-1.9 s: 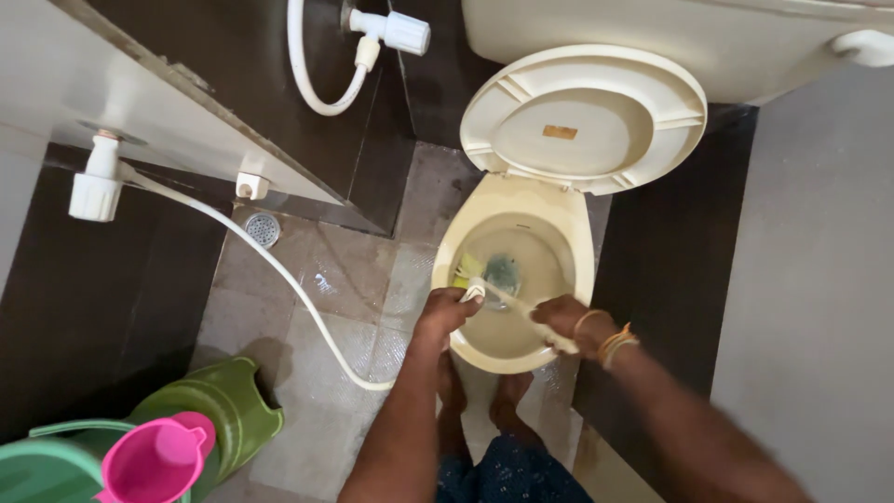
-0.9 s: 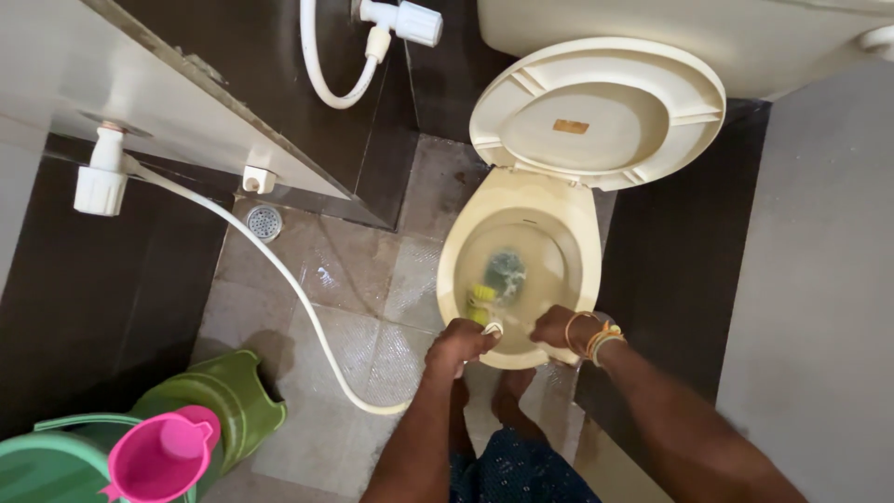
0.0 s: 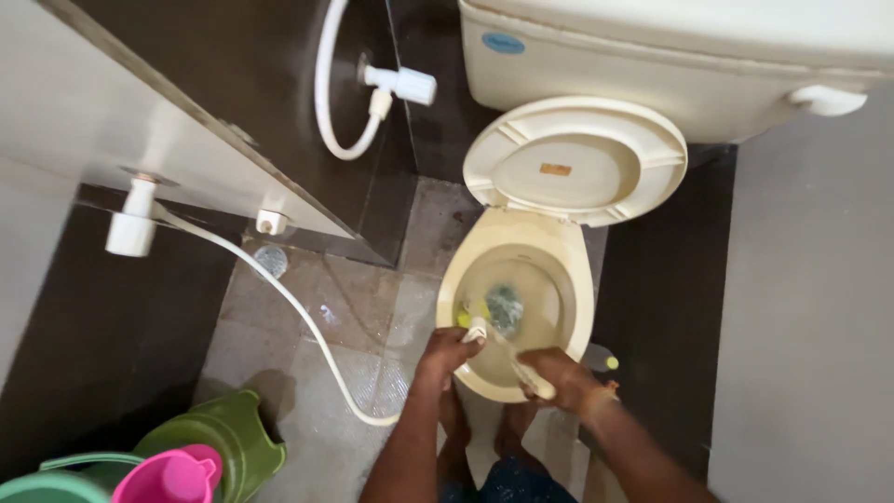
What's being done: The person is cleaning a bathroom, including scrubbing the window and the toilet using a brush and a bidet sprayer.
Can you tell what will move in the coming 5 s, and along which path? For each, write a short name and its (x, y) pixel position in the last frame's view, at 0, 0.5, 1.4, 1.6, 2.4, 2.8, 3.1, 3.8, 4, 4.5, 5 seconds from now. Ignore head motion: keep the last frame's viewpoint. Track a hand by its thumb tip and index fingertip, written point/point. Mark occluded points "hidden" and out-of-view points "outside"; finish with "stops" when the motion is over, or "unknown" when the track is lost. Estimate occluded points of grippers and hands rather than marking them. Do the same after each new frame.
toilet brush with yellow-green bristles: (507, 349) (519, 335) (530, 282) (531, 280) (500, 341) (500, 353) (497, 322) (534, 365) (550, 325) (537, 306) (502, 327)
white bidet sprayer with hose: (475, 333) (478, 323) (499, 306) (498, 310) (472, 325) (473, 323) (473, 327) (477, 331) (477, 336) (470, 337) (463, 338)
left hand: (483, 340)/(477, 342) (487, 334)/(484, 335) (504, 317)/(502, 318) (501, 318)/(499, 318) (480, 327)/(478, 334) (481, 329)/(477, 336) (481, 330)/(479, 336) (485, 338)/(481, 343) (485, 342)/(479, 347) (479, 344)/(475, 347) (472, 345)/(469, 348)
right hand: (517, 352)/(515, 364) (535, 350)/(532, 360) (549, 279)/(551, 276) (550, 276)/(552, 273) (506, 354)/(503, 358) (501, 361)/(499, 368) (502, 329)/(498, 336) (560, 396)/(552, 378) (584, 351)/(576, 339) (567, 340)/(565, 333) (515, 361)/(512, 348)

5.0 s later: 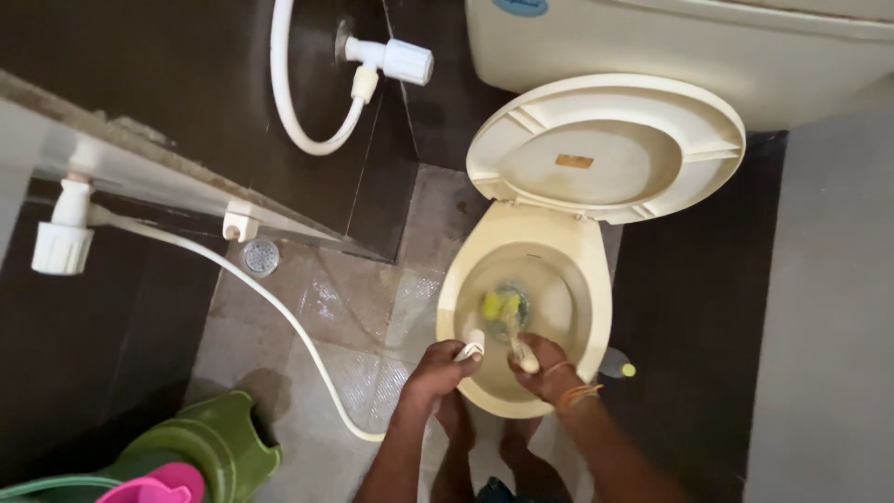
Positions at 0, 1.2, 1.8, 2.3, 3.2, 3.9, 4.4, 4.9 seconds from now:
toilet brush with yellow-green bristles: (514, 331) (541, 361) (565, 369) (584, 342) (593, 327) (575, 301) (555, 328) (554, 342)
white bidet sprayer with hose: (471, 348) (511, 359) (541, 387) (573, 333) (618, 218) (580, 217) (548, 265) (536, 316)
left hand: (481, 357)/(477, 358) (518, 380)/(517, 362) (558, 424)/(543, 380) (605, 381)/(602, 332) (660, 267)/(642, 231) (624, 258)/(600, 221) (592, 298)/(571, 263) (571, 344)/(555, 314)
right hand: (528, 370)/(525, 354) (551, 408)/(558, 390) (585, 376)/(575, 394) (581, 291)/(575, 315) (769, 137)/(784, 134) outside outside (605, 290)/(579, 320)

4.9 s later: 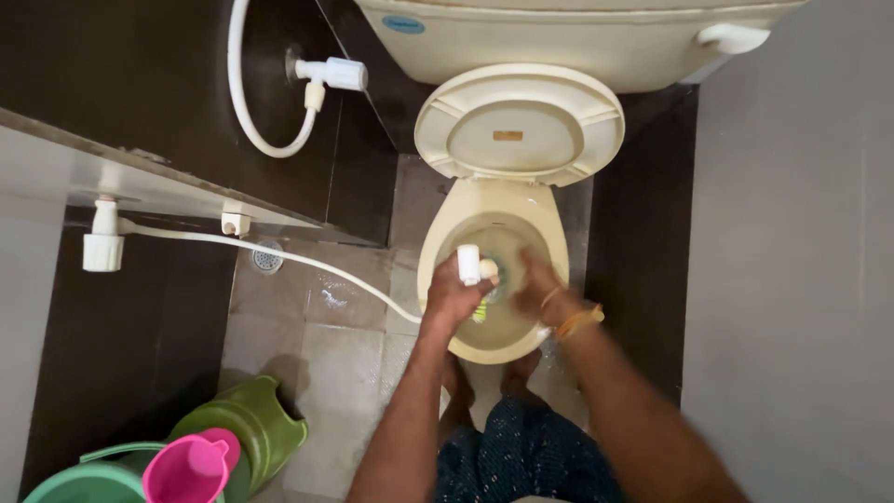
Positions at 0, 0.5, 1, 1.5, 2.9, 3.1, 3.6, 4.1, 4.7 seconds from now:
toilet brush with yellow-green bristles: (485, 284) (514, 328) (483, 302) (473, 327) (466, 303) (467, 302) (463, 296) (465, 294) (464, 302)
white bidet sprayer with hose: (468, 265) (469, 339) (466, 312) (457, 331) (449, 321) (454, 319) (465, 317) (463, 319) (448, 313)
left hand: (497, 283)/(484, 262) (490, 366)/(464, 334) (479, 330)/(463, 316) (466, 341)/(462, 337) (457, 322)/(448, 328) (458, 318)/(449, 330) (465, 304)/(458, 324) (463, 306)/(455, 324) (452, 310)/(439, 318)
right hand: (529, 242)/(517, 271) (512, 347)/(508, 350) (482, 352)/(498, 334) (472, 385)/(479, 366) (438, 370)/(443, 366) (440, 370)/(446, 366) (433, 381)/(439, 381) (433, 366)/(439, 363) (442, 366)/(446, 358)

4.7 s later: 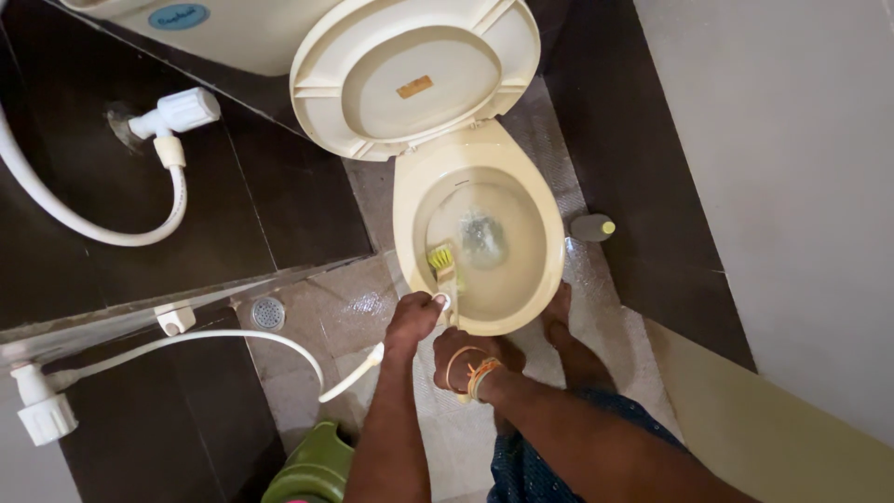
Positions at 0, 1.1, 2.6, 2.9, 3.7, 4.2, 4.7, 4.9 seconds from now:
toilet brush with yellow-green bristles: (447, 288) (453, 316) (462, 309) (463, 308) (458, 304) (478, 256) (461, 287) (477, 319)
white bidet sprayer with hose: (441, 302) (439, 257) (423, 290) (422, 283) (430, 298) (430, 248) (416, 288) (427, 316)
left hand: (443, 298)/(435, 309) (447, 266)/(433, 259) (428, 288)/(425, 290) (446, 289)/(426, 291) (445, 315)/(440, 302) (444, 262)/(440, 250) (428, 291)/(423, 287) (437, 316)/(427, 314)
right hand: (449, 367)/(452, 355) (458, 369)/(462, 357) (469, 352)/(472, 335) (471, 351)/(472, 337) (463, 336)/(468, 317) (494, 265)/(484, 272) (468, 304)/(463, 307) (479, 353)/(478, 346)

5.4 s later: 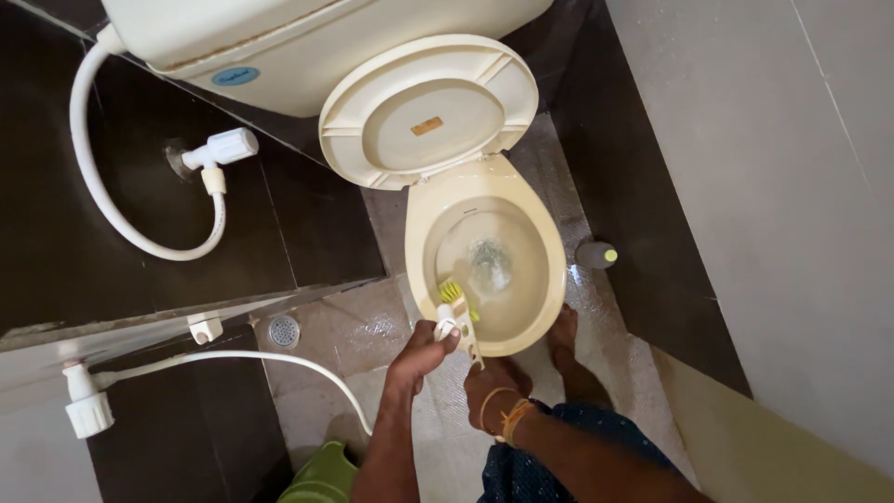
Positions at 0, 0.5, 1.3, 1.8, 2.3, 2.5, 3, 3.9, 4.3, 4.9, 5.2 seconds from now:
toilet brush with yellow-green bristles: (469, 340) (470, 340) (472, 336) (461, 295) (451, 299) (449, 303) (453, 323) (458, 315) (457, 307) (458, 315) (458, 319)
white bidet sprayer with hose: (446, 323) (449, 322) (448, 321) (432, 315) (425, 318) (421, 323) (414, 324) (435, 321) stops
left hand: (458, 330)/(444, 332) (461, 329)/(448, 331) (462, 328)/(449, 326) (444, 327)/(438, 318) (436, 331)/(432, 318) (434, 336)/(429, 320) (428, 337)/(424, 321) (448, 332)/(442, 319) (449, 325)/(442, 314) (448, 330)/(442, 319) (448, 334)/(443, 321)
right hand: (482, 403)/(479, 370) (483, 398)/(481, 376) (472, 372)/(478, 364) (455, 303)/(453, 307) (439, 303)/(437, 306) (437, 306)/(435, 310) (445, 343)/(451, 341) (451, 326)/(451, 329) (450, 321)/(451, 324) (451, 332)/(451, 333) (451, 337)/(450, 338)

